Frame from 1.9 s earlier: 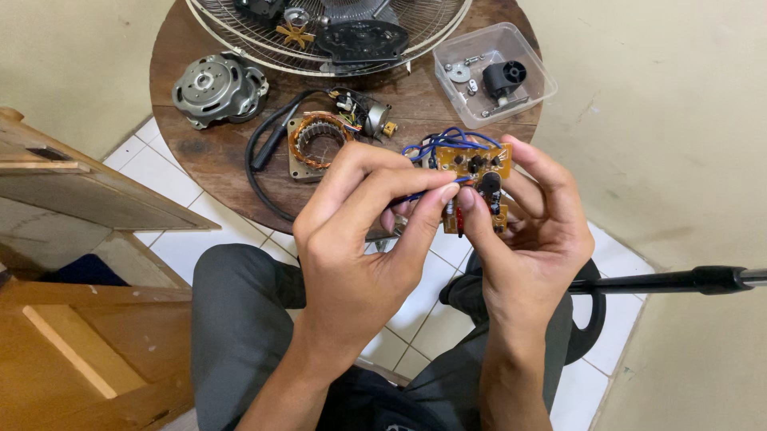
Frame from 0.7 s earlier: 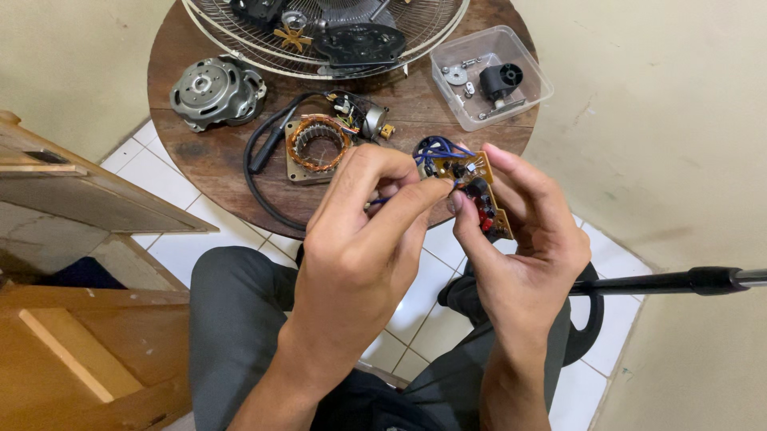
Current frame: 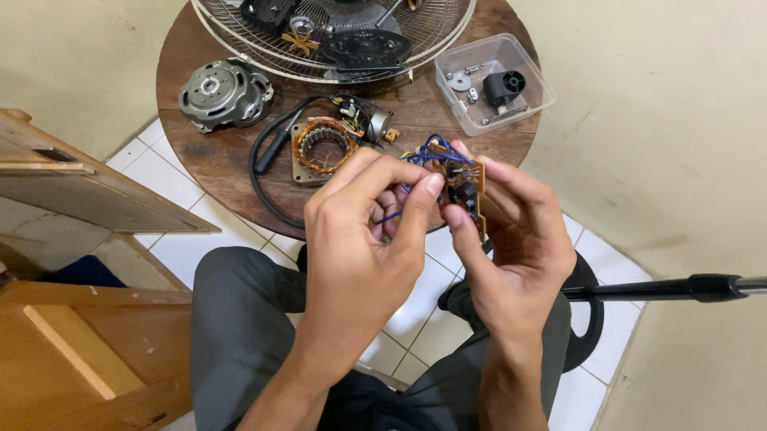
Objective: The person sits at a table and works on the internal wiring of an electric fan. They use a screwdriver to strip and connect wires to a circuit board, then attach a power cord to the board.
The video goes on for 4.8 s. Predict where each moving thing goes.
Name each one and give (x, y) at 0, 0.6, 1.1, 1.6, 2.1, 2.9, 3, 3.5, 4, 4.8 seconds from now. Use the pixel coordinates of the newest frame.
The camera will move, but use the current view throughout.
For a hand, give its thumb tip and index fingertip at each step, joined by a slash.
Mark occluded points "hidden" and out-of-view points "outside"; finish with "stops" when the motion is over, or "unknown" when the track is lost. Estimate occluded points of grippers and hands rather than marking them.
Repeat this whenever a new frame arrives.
brown circuit board with blue wires: (465, 195) (457, 193) (451, 190) (445, 169) (447, 169) (456, 162) (459, 161) (459, 157) (458, 162) (466, 167)
left hand: (435, 183)/(431, 188) (435, 183)/(427, 172) (428, 181)/(423, 171) (424, 183)/(432, 164) (436, 177)/(444, 156) (435, 189)/(440, 172) (438, 196)/(448, 178) (432, 209)/(435, 185) (443, 215)/(421, 192) (447, 227)/(423, 208)
right hand: (453, 209)/(487, 160) (463, 209)/(482, 165) (465, 202)/(478, 158) (442, 210)/(468, 133) (435, 217)/(468, 131) (438, 224)/(482, 124) (443, 219)/(492, 119) (456, 213)/(497, 116) (496, 207)/(481, 140) (480, 218)/(468, 139)

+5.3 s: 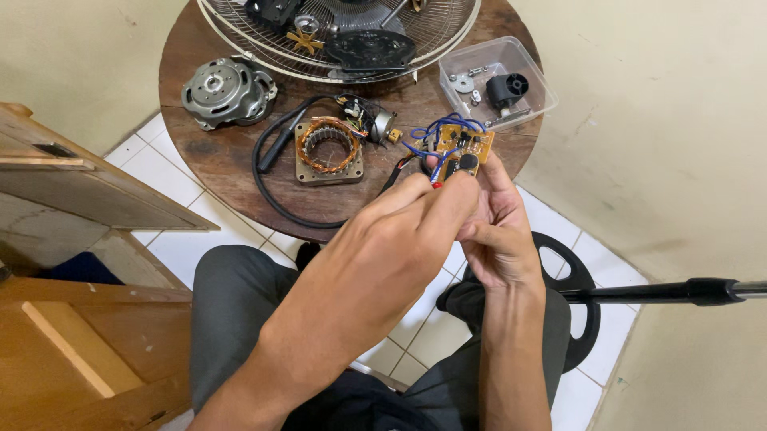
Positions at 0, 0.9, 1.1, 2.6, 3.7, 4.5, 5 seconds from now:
brown circuit board with blue wires: (463, 165) (462, 166) (464, 166) (479, 194) (484, 185) (398, 177) (419, 188)
left hand: (438, 233)/(448, 216) (436, 233)/(428, 212) (438, 229)/(436, 217) (419, 204)/(373, 184) (429, 210)/(374, 196) (388, 171)/(360, 169) (411, 190)/(387, 186)
right hand: (462, 231)/(467, 143) (445, 227)/(464, 159) (446, 226)/(462, 160) (436, 237)/(464, 180) (479, 220)/(486, 170) (414, 198)/(417, 178) (425, 196)/(424, 191)

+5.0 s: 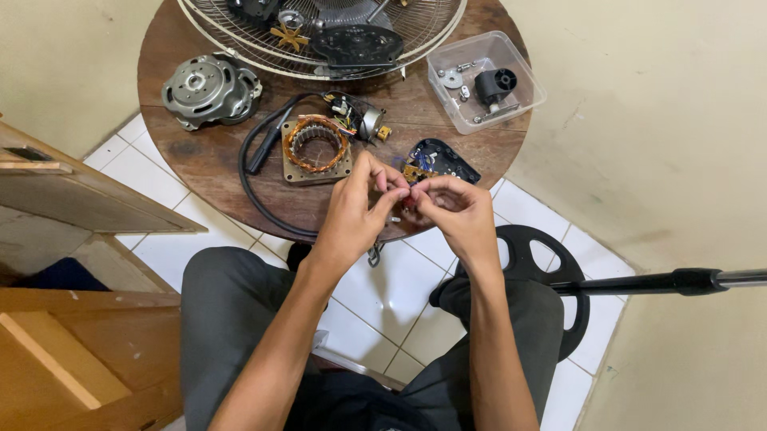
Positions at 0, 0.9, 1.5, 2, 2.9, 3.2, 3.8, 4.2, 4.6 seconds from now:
black screwdriver handle: (262, 150) (262, 150) (262, 150) (276, 137) (289, 154) (320, 142) (339, 170) (317, 172) (294, 162)
metal screwdriver shaft: (284, 117) (284, 117) (284, 117) (328, 140) (404, 178) (374, 198) (375, 207) (362, 193) (354, 179)
left hand: (402, 189)/(378, 185) (409, 192)/(403, 191) (386, 194)/(371, 178) (278, 151)/(274, 132) (315, 153)/(306, 133) (340, 140)/(313, 104) (359, 174)/(344, 140) (336, 170)/(316, 149) (301, 154)/(285, 139)
right hand: (416, 194)/(415, 188) (420, 190)/(428, 185) (401, 175)/(394, 174) (397, 153)/(388, 145) (419, 158)/(400, 171) (377, 186)/(377, 203) (363, 203)/(374, 205) (361, 196)/(379, 197) (375, 190)/(370, 196)

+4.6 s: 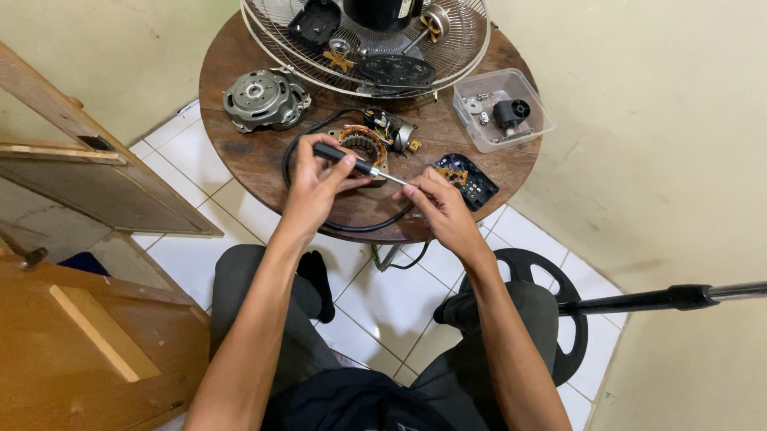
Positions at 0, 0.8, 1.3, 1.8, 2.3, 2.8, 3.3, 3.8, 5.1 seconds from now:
black screwdriver handle: (343, 159) (347, 194) (371, 194) hidden hidden hidden hidden hidden hidden
metal screwdriver shaft: (391, 178) (368, 167) (394, 180) (387, 200) hidden hidden hidden hidden hidden
left hand: (345, 155)/(330, 142) (379, 201)/(375, 186) (394, 197)/(388, 192) (368, 205)/(379, 195) (373, 200)/(371, 194) (386, 197)/(379, 194) (387, 197)/(380, 194) (393, 202)/(389, 203) (405, 205)/(398, 204)
right hand: (407, 190)/(400, 196) (418, 198)/(410, 176) (409, 204)/(408, 181) (406, 204)/(401, 192) (405, 202)/(402, 190) (405, 203)/(403, 194) (405, 203)/(405, 196) (406, 199)/(408, 187) (408, 201)/(417, 200)

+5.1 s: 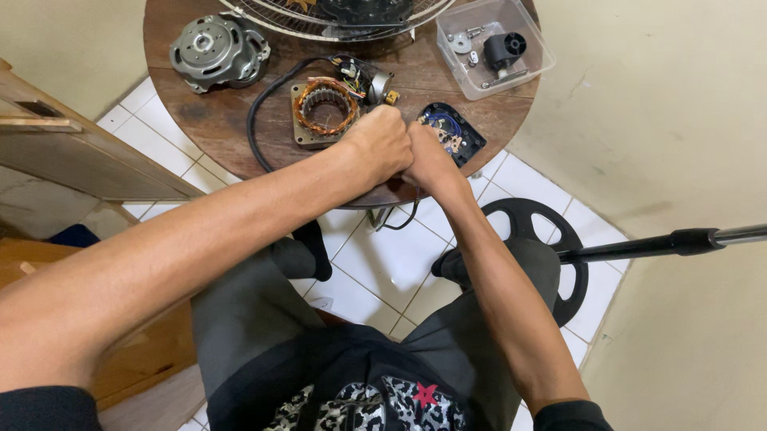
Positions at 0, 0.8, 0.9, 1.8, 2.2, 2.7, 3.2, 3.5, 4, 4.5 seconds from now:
left hand: (388, 162)/(381, 161) (329, 181)/(342, 158) (333, 176)/(341, 161) (355, 177)/(355, 166) (386, 163)/(381, 147) (385, 168)/(383, 154) (377, 183)/(381, 162) (378, 180)/(380, 167) (380, 180)/(382, 172) (349, 182)/(352, 179)
right hand: (393, 158)/(403, 156) (378, 157)/(377, 147) (380, 158)/(379, 147) (383, 165)/(382, 159) (388, 167)/(390, 158) (393, 173)/(393, 160) (380, 174)/(390, 164) (383, 167)/(389, 157) (385, 153)/(385, 150) (382, 169)/(383, 151)

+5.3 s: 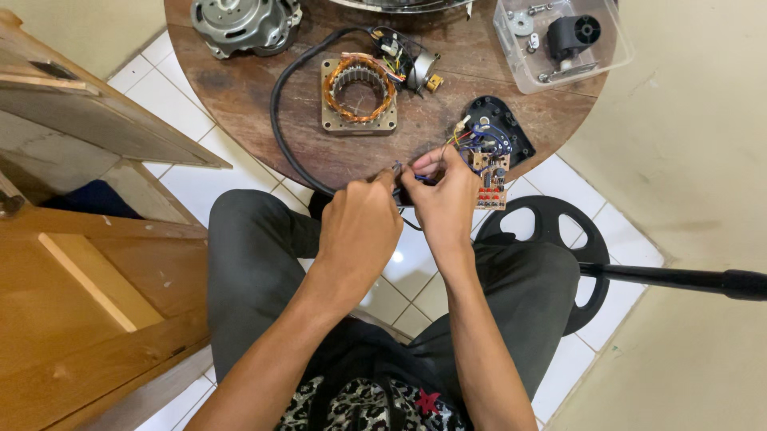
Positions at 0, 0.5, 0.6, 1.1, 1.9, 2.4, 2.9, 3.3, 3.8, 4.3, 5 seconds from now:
metal screwdriver shaft: (394, 169) hidden hidden hidden (403, 161) hidden hidden hidden hidden (382, 160) (375, 160)
thick black cable: (273, 114) (274, 107) (275, 105) (286, 102) (280, 112) (274, 109) (271, 102) (276, 104) (274, 103) (261, 111) (258, 107)
left hand: (388, 191)/(389, 181) (400, 176)/(394, 185) (401, 167)/(397, 172) (406, 177)/(398, 177) (394, 171)/(393, 161) (397, 170)/(394, 171) (414, 171)/(407, 172) (415, 162)/(408, 172) (409, 172)/(407, 156) (365, 174)/(371, 158) (355, 180)/(361, 159)
right hand: (405, 166)/(422, 166) (403, 169)/(421, 171) (402, 172)/(422, 170) (413, 168)/(434, 174) (406, 169)/(423, 165) (406, 168)/(416, 171) (398, 173)/(408, 178) (403, 169)/(408, 177) (399, 181)/(404, 174) (394, 168)/(402, 173) (405, 163)/(403, 148)

